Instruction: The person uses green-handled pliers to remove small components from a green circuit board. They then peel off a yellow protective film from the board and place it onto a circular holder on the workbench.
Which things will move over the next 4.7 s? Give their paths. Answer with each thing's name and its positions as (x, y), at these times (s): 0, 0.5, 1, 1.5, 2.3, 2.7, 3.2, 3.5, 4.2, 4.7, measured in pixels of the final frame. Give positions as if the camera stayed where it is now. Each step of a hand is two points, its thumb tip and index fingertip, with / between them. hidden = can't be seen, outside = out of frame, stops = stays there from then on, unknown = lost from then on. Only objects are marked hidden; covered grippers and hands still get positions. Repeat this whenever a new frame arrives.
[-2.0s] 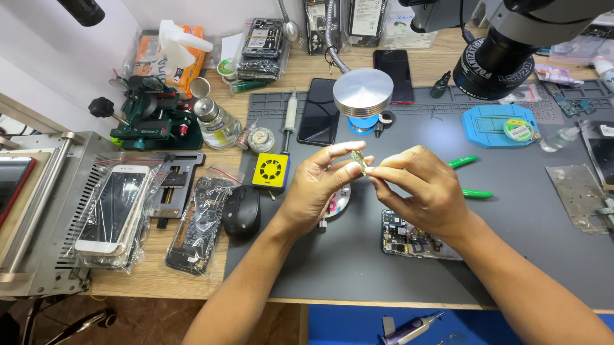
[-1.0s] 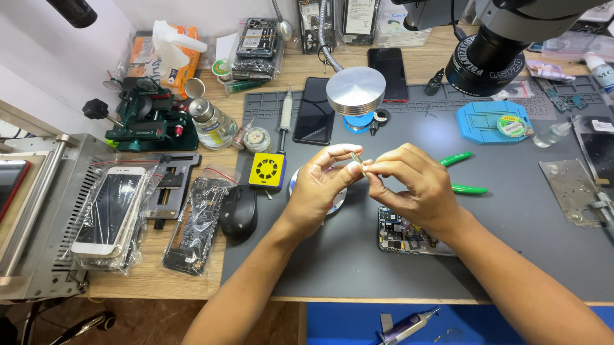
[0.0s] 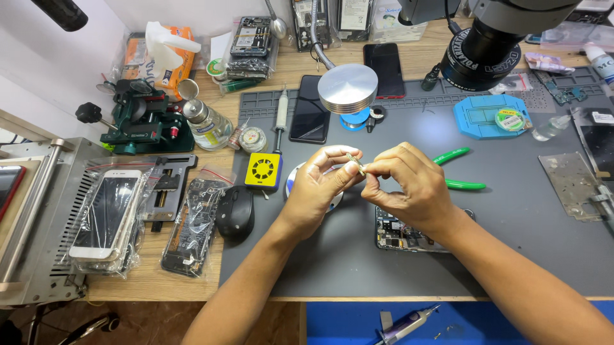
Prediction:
green circuit board: (356, 164) (353, 159) (352, 161) (345, 157) (350, 164) (354, 163) (352, 161) (352, 160) (352, 164) (355, 165)
left hand: (356, 163)/(356, 150) (351, 163)/(355, 140) (354, 168)/(354, 143) (328, 166)/(346, 130) (334, 168)/(361, 138) (346, 171)/(361, 144) (349, 169)/(356, 144) (349, 168)/(356, 143) (349, 166)/(358, 148) (346, 169)/(359, 152)
right hand: (370, 167)/(369, 173) (364, 165)/(364, 169) (364, 168)/(366, 171) (381, 160)/(385, 162) (370, 166)/(374, 172) (367, 170)/(375, 172) (364, 172)/(363, 175) stops

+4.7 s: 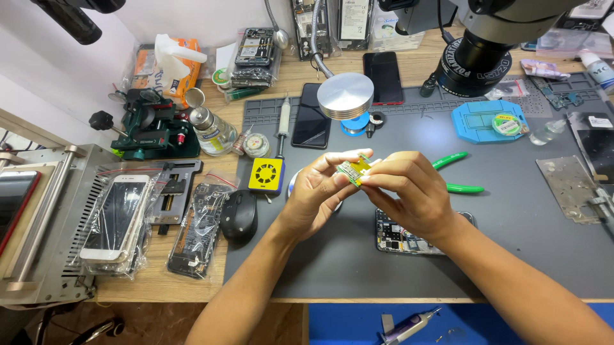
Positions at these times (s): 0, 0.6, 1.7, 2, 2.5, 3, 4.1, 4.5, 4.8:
green circuit board: (354, 169) (349, 157) (352, 162) (354, 164) (354, 161) (359, 164) (355, 163) (352, 164) (349, 167)
small piece of yellow film: hidden (369, 169) (394, 255) (390, 258) (392, 260) (398, 222) hidden hidden hidden
left hand: (345, 172)/(358, 156) (343, 174)/(342, 144) (360, 177)/(364, 177) (361, 182)/(365, 183) (359, 179)/(366, 179) (364, 181)/(370, 174) (358, 174)/(363, 174) (365, 178)/(366, 173) (365, 180)/(362, 172)
right hand: (362, 175)/(365, 176) (364, 176)/(374, 155) (403, 254)/(397, 244) (399, 268)/(399, 262) (395, 270)/(399, 260) (408, 229)/(404, 220) (373, 179)/(371, 163) (370, 182)/(365, 172) (368, 185)/(364, 168)

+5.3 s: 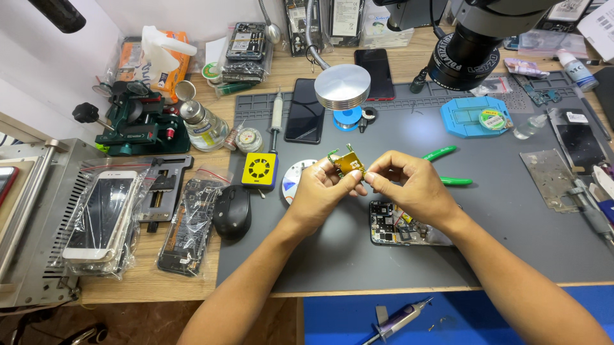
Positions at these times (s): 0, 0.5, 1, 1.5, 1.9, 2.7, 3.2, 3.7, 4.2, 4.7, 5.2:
green circuit board: (347, 163) (345, 164) (352, 163) (357, 164) (357, 165) (355, 163) (353, 164) (356, 167) (359, 170) (355, 163) (370, 155)
left hand: (362, 173)/(360, 168) (359, 168)/(359, 169) (358, 169)/(364, 167) (360, 174)/(368, 165) (360, 174)/(370, 164) (356, 172)/(363, 156) (347, 166)/(359, 155) (351, 169)/(362, 155) (361, 178)/(365, 155) (355, 171)/(361, 151) (343, 161)/(351, 144)
right hand: (371, 178)/(369, 175) (368, 179)/(366, 174) (372, 171)/(370, 174) (374, 170)/(374, 175) (374, 170)/(373, 175) (370, 178)/(372, 184) (371, 173)/(373, 187) (370, 177)/(367, 176) (371, 179)/(367, 177) (373, 169)/(368, 164) (388, 156)/(381, 149)

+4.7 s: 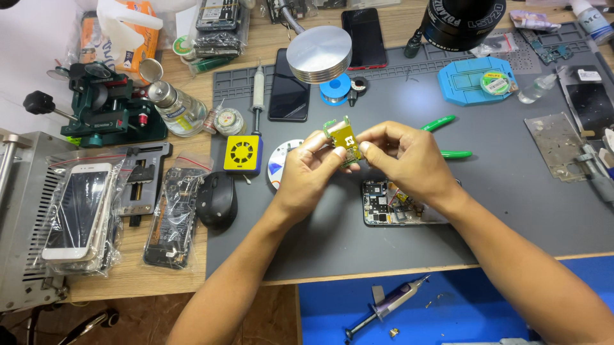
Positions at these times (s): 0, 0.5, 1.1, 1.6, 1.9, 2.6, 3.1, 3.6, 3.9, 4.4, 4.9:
green circuit board: (343, 140) (359, 131) (351, 126) (351, 129) (349, 130) (347, 131) (421, 111) (493, 151) (506, 155) (508, 161) (493, 165)
opened phone with exposed internals: (407, 204) (407, 204) (407, 204) (407, 204) (407, 204) (407, 204) (407, 204) (421, 198) (426, 181) (411, 137) (396, 116)
left hand: (344, 149)/(349, 127) (329, 140)/(338, 119) (328, 140)/(339, 129) (327, 143)/(343, 138) (326, 142)/(344, 141) (326, 145)/(346, 135) (331, 137)/(338, 134) (421, 229)/(428, 183) (427, 204)/(438, 165) (414, 157)/(416, 120) (404, 187)/(408, 182)
right hand: (363, 146)/(358, 141) (378, 132)/(370, 124) (371, 143)/(373, 104) (371, 145)/(374, 106) (370, 143)/(371, 107) (369, 145)/(368, 109) (437, 131)/(444, 99) (501, 168)/(510, 146) (512, 174)/(518, 149) (514, 178)/(518, 153) (500, 179)/(506, 153)

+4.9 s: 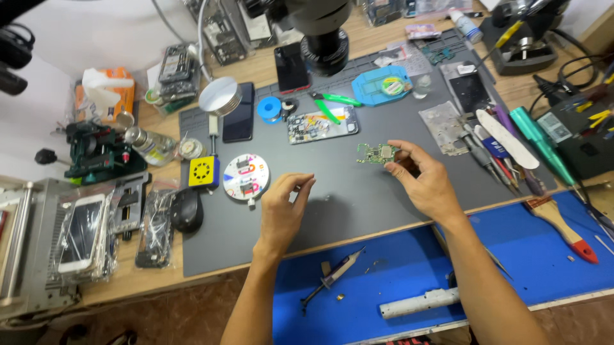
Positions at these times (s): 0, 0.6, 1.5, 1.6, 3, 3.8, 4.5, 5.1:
green circuit board: (377, 154) (320, 193) (315, 199) (315, 199) (319, 187) (306, 199) stops
green-handled pliers: (331, 103) (331, 103) (331, 106) (334, 109) (379, 139) stops
round white patterned board holder: (247, 177) (247, 177) (247, 177) (247, 177) (276, 202) (307, 202) stops
left hand: (313, 181)/(314, 177) (279, 204)/(283, 210) (282, 205)/(286, 200) (280, 207)/(284, 202) (292, 223)/(244, 197) (295, 215)/(286, 186) (291, 210)/(289, 190) (311, 234)/(294, 243)
right hand: (389, 164)/(392, 143) (334, 200)/(334, 179) (336, 128)/(345, 123) (346, 124)/(352, 120) (326, 198)/(331, 181) (315, 207)/(316, 187) (317, 209)/(316, 185) (321, 207)/(318, 187)

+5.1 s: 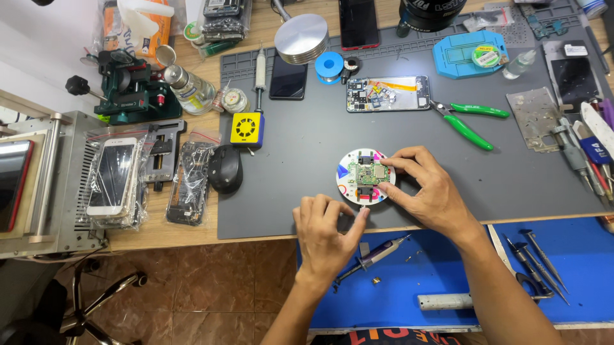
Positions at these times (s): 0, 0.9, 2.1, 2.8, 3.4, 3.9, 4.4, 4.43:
left hand: (368, 212)/(348, 220) (362, 207)/(356, 214) (374, 211)/(361, 205) (372, 212)/(358, 210) stops

